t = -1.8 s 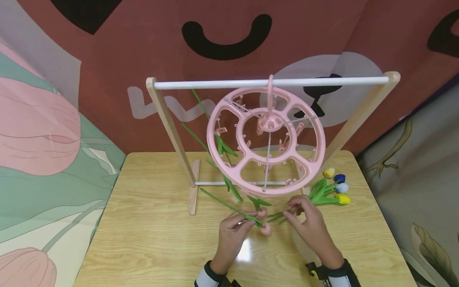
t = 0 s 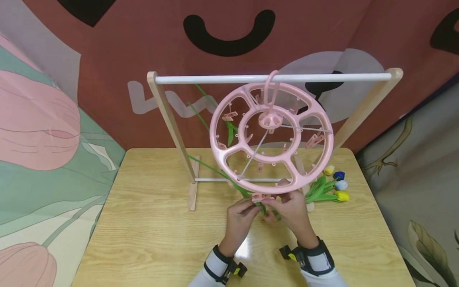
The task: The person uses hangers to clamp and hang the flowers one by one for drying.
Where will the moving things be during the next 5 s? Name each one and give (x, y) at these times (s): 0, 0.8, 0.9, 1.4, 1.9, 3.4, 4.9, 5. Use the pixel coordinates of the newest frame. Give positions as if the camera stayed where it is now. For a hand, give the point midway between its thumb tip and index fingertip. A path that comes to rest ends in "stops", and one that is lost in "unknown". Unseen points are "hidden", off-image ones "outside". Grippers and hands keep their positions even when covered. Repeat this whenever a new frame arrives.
pink tulip: (246, 195) (242, 194) (241, 194) (233, 190) (227, 191) (213, 184) (245, 191) (245, 191)
left hand: (264, 204) (261, 203) (260, 203) (244, 201) (230, 197) (218, 186) (228, 198) (234, 205)
right hand: (269, 195) (266, 196) (266, 197) (282, 203) (311, 183) (293, 198) (305, 202) (304, 203)

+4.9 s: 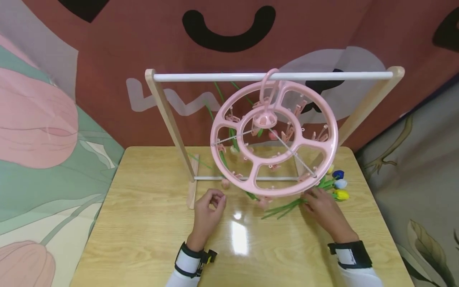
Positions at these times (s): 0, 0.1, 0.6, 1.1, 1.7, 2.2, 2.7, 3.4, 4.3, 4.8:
bright yellow tulip: (332, 195) (332, 195) (332, 195) (328, 195) (329, 204) (290, 211) (279, 212) (296, 212) (281, 208) (275, 210)
left hand: (227, 197) (233, 204) (260, 220) (274, 213) (261, 211) (243, 212) (227, 205) (241, 217) (266, 208) (264, 209)
right hand: (304, 201) (303, 202) (300, 202) (299, 200) (289, 208) (288, 208) (283, 214) (286, 214) (276, 215) (284, 202)

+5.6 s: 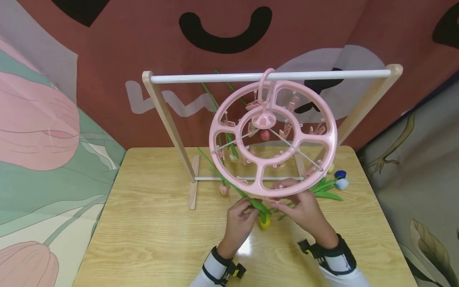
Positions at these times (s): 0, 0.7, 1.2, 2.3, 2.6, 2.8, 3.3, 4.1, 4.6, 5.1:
pink round clip hanger: (272, 137) (271, 137) (270, 137) (265, 141) (267, 142) (265, 142) (261, 139) (270, 140) stops
bright yellow tulip: (255, 203) (252, 199) (252, 200) (231, 200) (226, 196) (221, 192) (214, 186) (215, 185) (223, 187) (229, 190)
left hand: (263, 206) (264, 204) (262, 205) (242, 201) (234, 196) (228, 194) (221, 191) (223, 188) (227, 193) (230, 204)
right hand: (275, 197) (269, 198) (268, 197) (301, 187) (290, 195) (283, 201) (276, 199) (317, 203) (316, 206) (314, 200)

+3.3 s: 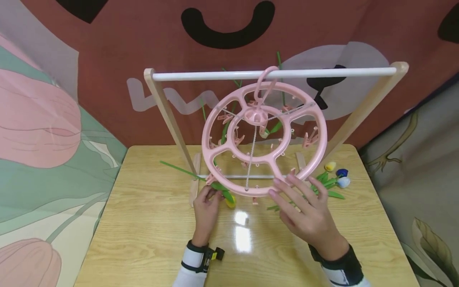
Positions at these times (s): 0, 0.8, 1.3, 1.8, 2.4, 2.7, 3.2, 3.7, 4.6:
bright yellow tulip: (216, 185) (216, 184) (224, 186) (230, 189) stops
light blue tulip: (327, 187) (327, 187) (327, 187) (327, 187) (327, 187) (327, 187) (326, 189) (323, 189) (307, 204)
left hand: (223, 189) (224, 186) (229, 191) (232, 203) (262, 220) (276, 212) (281, 206) (280, 201) (260, 208)
right hand: (278, 198) (319, 202) (318, 205) (316, 198) (311, 198) (309, 198) (302, 198) (300, 194) (288, 203)

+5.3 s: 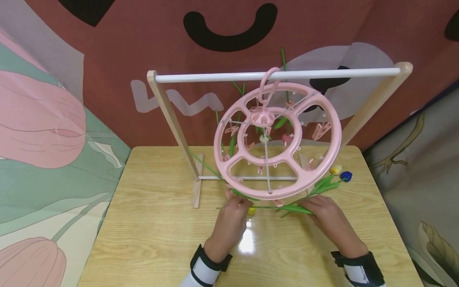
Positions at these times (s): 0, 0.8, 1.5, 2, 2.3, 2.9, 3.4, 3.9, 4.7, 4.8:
light blue tulip: (291, 208) (270, 208) (260, 206) (259, 201) (258, 201) (258, 202) (254, 201) (247, 200) (227, 190) (226, 190)
left hand: (253, 208) (275, 208) (273, 208) (274, 203) (274, 201) (274, 201) (267, 201) (260, 201) (236, 191) (236, 190)
right hand: (303, 208) (281, 209) (278, 198) (273, 198) (272, 198) (271, 198) (299, 202) (301, 184) (271, 194) (271, 195)

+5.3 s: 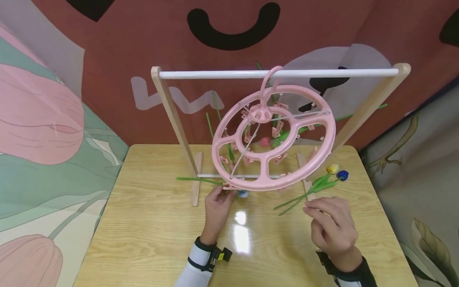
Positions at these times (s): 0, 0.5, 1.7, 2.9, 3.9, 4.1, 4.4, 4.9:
light blue tulip: (225, 185) (232, 188) (248, 195) stops
dark blue tulip: (325, 185) (325, 185) (326, 187) (309, 211) (285, 210) (283, 211) (274, 211) (265, 212)
left hand: (237, 187) (240, 193) (260, 226) (257, 215) (243, 212) (255, 222) (271, 218) (274, 210)
right hand: (316, 210) (335, 201) (302, 197) (275, 214) (299, 215) (297, 216) (291, 218) (280, 223)

